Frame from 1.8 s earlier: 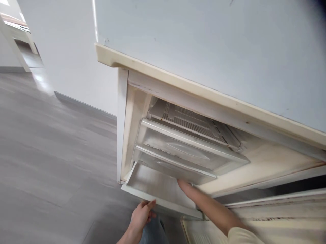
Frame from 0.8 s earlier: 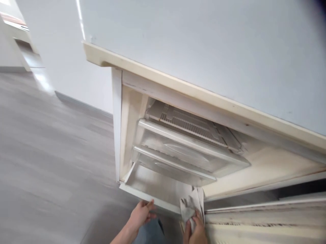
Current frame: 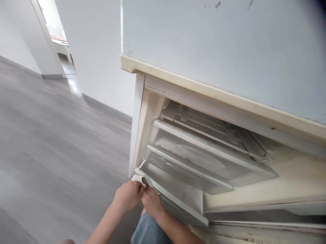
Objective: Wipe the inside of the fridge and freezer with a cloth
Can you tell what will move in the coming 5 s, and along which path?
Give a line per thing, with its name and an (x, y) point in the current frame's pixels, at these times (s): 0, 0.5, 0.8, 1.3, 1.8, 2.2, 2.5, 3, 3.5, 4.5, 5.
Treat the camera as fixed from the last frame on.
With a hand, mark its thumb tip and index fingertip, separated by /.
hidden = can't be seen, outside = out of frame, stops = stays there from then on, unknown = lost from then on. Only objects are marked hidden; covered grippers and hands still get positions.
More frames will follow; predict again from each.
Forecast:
white cleaning cloth: (139, 180) (164, 193) (166, 185) (175, 189) (138, 176) (157, 189) (180, 199) (186, 200) (159, 116) (140, 164) (137, 170)
translucent plastic freezer drawer: (172, 194) (172, 188) (173, 182) (171, 179) stops
left hand: (142, 186)/(139, 195) (137, 192)/(134, 199) (138, 195)/(136, 201) (137, 196)/(135, 201) (139, 201)/(138, 205) (134, 200)/(135, 203) (136, 198)/(137, 200) (142, 200)/(142, 200) (141, 201)/(141, 200) (146, 212)/(141, 211) (146, 214)/(144, 213)
right hand: (140, 194)/(137, 190) (171, 199)/(165, 197) (169, 192)/(165, 188) (176, 194)/(173, 190) (142, 181)/(138, 175) (163, 194)/(158, 191) (183, 204)/(179, 201) (185, 197)/(187, 195) (153, 118)/(171, 110) (134, 171)/(134, 166) unknown

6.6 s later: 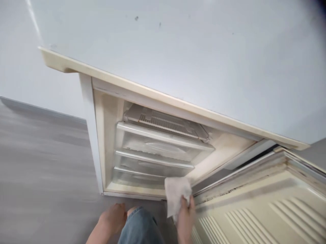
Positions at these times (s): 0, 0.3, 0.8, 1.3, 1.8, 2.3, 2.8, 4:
white cleaning cloth: (189, 163) (234, 147) (207, 172) (179, 190) (170, 192) (167, 203) (179, 204) outside
left hand: (123, 210)/(123, 214) (127, 207)/(127, 212) (126, 209)/(126, 215) (125, 210)/(124, 219) (122, 216)/(122, 223) (129, 191)/(133, 190) (178, 193)/(176, 186) outside

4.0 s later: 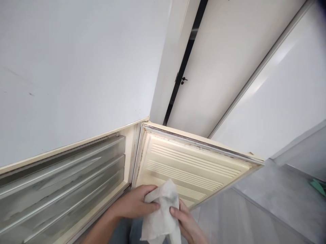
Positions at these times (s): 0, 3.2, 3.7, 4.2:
white cleaning cloth: (162, 213) hidden (157, 149) (230, 157)
left hand: (159, 205)/(163, 196) (164, 127)/(165, 131) stops

